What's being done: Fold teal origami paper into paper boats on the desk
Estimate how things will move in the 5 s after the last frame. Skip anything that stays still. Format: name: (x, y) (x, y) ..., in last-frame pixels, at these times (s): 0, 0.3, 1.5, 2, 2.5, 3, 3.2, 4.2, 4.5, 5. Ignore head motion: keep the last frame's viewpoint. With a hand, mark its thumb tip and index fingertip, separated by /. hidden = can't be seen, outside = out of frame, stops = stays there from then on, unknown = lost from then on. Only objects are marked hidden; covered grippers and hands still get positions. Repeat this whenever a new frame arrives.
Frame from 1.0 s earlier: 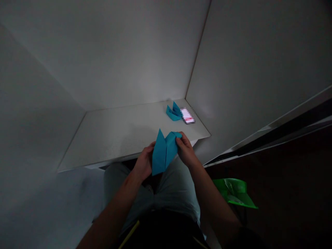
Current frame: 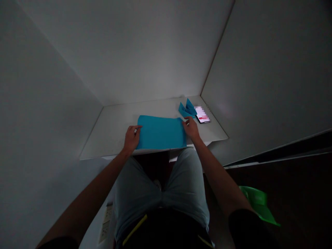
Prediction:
teal origami paper: (161, 133) (156, 129) (151, 130) (125, 136) (115, 132) (111, 132) stops
teal origami paper: (184, 112) (184, 112) (184, 112) (184, 112) (178, 112) (160, 135) (161, 138) (162, 134) (162, 134) (160, 126)
left hand: (139, 128)/(142, 126) (150, 130)/(150, 125) (159, 126)/(151, 122) (130, 135)/(131, 128) (122, 134)/(122, 126) (147, 123)/(150, 122) (158, 130)/(156, 125) (157, 134)/(158, 127) (157, 133)/(158, 127) (161, 132)/(158, 124)
right hand: (182, 120)/(183, 118) (162, 136)/(159, 129) (165, 128)/(169, 122) (184, 122)/(189, 113) (182, 121)/(182, 120) (167, 130)/(164, 130) (163, 131)/(160, 130) (160, 127)/(162, 128) (161, 126)/(162, 128) (166, 125)/(167, 128)

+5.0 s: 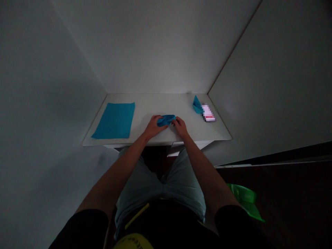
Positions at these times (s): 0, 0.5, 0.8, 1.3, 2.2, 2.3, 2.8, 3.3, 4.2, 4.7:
teal origami paper: (166, 120) (170, 120) (170, 120) (169, 121) (166, 129) (166, 129) (166, 126) (165, 118) (163, 128) (162, 126)
left hand: (166, 126)/(164, 118) (162, 121)/(167, 119) (165, 125)/(167, 123) (162, 128)/(164, 123) (161, 127)/(161, 121) (161, 126)/(161, 121) (156, 120)/(156, 120) (147, 119)/(147, 119) (148, 123)/(149, 116) (158, 124)/(154, 115)
right hand: (173, 120)/(173, 123) (177, 117)/(176, 123) (178, 118)/(177, 123) (178, 118)/(176, 119) (169, 123)/(170, 123) (168, 124)/(170, 124) (172, 120)/(171, 119) (178, 115)/(178, 114) (175, 116)/(174, 113) (169, 124)/(172, 115)

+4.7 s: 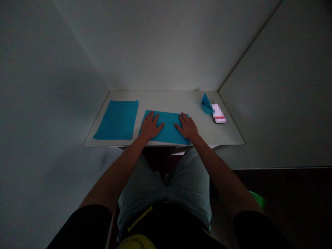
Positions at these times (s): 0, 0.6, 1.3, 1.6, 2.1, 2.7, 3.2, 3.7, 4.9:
teal origami paper: (168, 127) (170, 132) (164, 133) (132, 119) (124, 120) (120, 119) stops
teal origami paper: (206, 105) (206, 105) (206, 105) (206, 105) (206, 105) (167, 125) (169, 124) (167, 128) (170, 128)
left hand: (163, 124)/(158, 114) (159, 127)/(148, 121) (143, 121)/(138, 116) (111, 109)/(106, 102) (137, 127)/(132, 119) (162, 122)/(154, 114) (160, 120)/(161, 126) (158, 119)/(160, 130) (165, 120)/(167, 122)
right hand: (174, 124)/(178, 115) (183, 142)/(190, 130) (184, 146)/(188, 136) (195, 130)/(200, 120) (206, 114)/(207, 108) (173, 132)/(171, 132) (176, 130)/(175, 126) (162, 127)/(166, 124) (177, 112)/(180, 118)

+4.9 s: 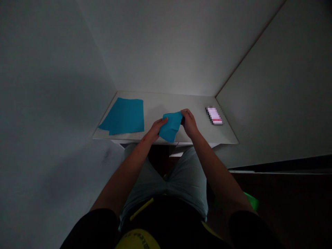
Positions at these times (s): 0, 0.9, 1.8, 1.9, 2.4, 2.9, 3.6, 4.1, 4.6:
teal origami paper: (171, 127) (175, 131) (176, 129) (177, 130) (177, 122) (174, 123) (171, 126) (171, 127) (177, 128)
left hand: (169, 117)/(169, 120) (171, 122)/(174, 123) (172, 130)/(177, 126) (174, 133)/(178, 129) (164, 117)/(161, 114) (153, 113)/(152, 112) (174, 125)/(174, 118) (163, 121)/(155, 113) (161, 147)/(162, 130)
right hand: (180, 110)/(182, 116) (178, 126)/(176, 123) (187, 120)/(185, 121) (188, 121)/(186, 121) (195, 119)/(195, 119) (197, 116)/(198, 118) (169, 120)/(167, 118) (181, 121)/(185, 113) (187, 120)/(189, 112)

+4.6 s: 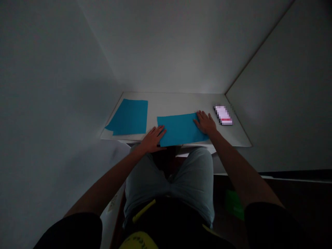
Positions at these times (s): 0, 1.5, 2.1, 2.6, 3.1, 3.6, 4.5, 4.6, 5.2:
teal origami paper: (182, 129) (125, 121) (132, 118) (134, 118) (131, 117) (130, 116) (148, 106) (154, 99) (165, 126)
left hand: (164, 148)/(166, 130) (118, 127)/(111, 122) (134, 131)/(128, 126) (144, 117)/(139, 111) (142, 118)/(135, 111) (137, 136)/(138, 126) (138, 108)/(140, 109) (137, 99)/(140, 100) (147, 120)/(148, 121)
right hand: (193, 120)/(195, 112) (196, 122)/(195, 121) (197, 122)/(195, 122) (197, 122)/(195, 123) (196, 122)/(194, 124) (196, 122)/(194, 124) (196, 122)/(193, 124) (196, 122)/(193, 123) (190, 125)/(191, 120)

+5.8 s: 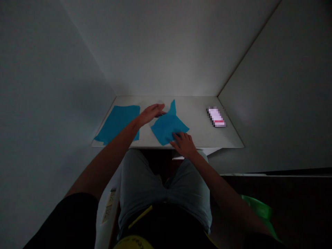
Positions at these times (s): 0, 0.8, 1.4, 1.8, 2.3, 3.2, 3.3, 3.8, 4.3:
teal origami paper: (169, 127) (168, 131) (169, 130) (167, 131) (169, 132) (168, 131) (168, 131) (170, 135) (171, 136)
left hand: (163, 105)/(164, 108) (166, 134)/(164, 123) (163, 130)/(155, 120) (163, 131)/(154, 116) (171, 141)/(170, 130) (170, 143)/(168, 131) (170, 143)/(168, 131) (164, 142)/(166, 137) (164, 136)/(167, 131)
right hand: (170, 143)/(171, 134) (168, 131)/(168, 123) (175, 131)/(182, 117) (177, 134)/(172, 130) (171, 136)/(170, 129) (172, 133)/(168, 127) (174, 139)/(171, 129) (178, 144)/(175, 138) (179, 138)/(177, 127)

